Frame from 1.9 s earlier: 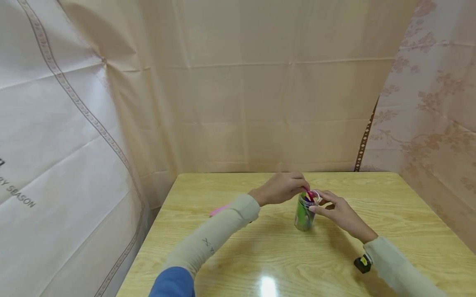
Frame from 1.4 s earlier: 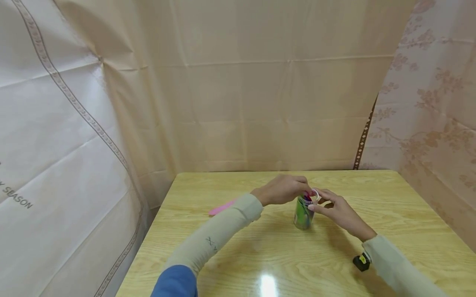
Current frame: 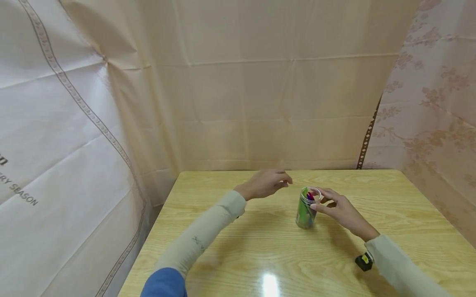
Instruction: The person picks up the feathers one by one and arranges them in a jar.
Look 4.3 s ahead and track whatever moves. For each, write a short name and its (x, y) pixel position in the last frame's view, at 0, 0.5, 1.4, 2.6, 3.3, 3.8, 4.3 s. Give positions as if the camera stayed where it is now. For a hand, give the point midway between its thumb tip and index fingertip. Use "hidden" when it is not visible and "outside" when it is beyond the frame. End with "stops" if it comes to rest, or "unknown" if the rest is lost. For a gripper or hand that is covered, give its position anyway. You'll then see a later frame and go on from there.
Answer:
left hand: (290, 185) (269, 188) (236, 197) (219, 208) (219, 213) (217, 213) (220, 205)

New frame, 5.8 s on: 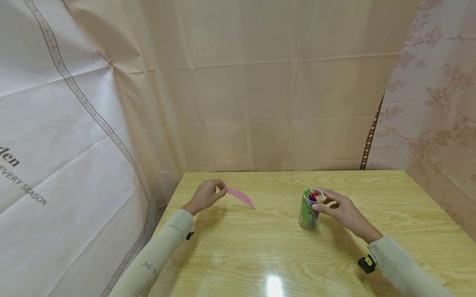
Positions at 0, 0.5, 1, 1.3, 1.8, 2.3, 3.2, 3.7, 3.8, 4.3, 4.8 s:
light pink feather: (240, 196) (245, 191) (250, 185) (254, 181) (260, 178) (269, 175) (281, 168) (287, 168) (289, 169) (297, 174) (304, 181)
left hand: (228, 191) (232, 186) (236, 180) (240, 177) (245, 173) (253, 169) (263, 163) (269, 162) (271, 162) (279, 166) (289, 171)

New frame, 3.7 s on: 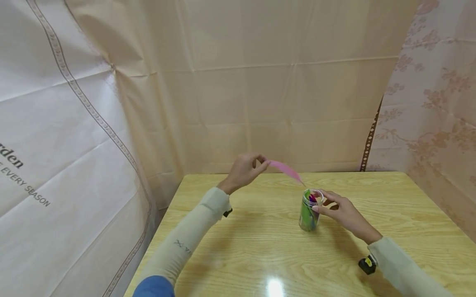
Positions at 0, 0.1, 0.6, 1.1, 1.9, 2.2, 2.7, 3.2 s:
light pink feather: (286, 169) (289, 170) (296, 175) (304, 182) (315, 195) (316, 197) stops
left hand: (269, 163) (271, 164) (279, 168) (288, 173) (304, 186) (309, 189) (312, 191) (314, 195)

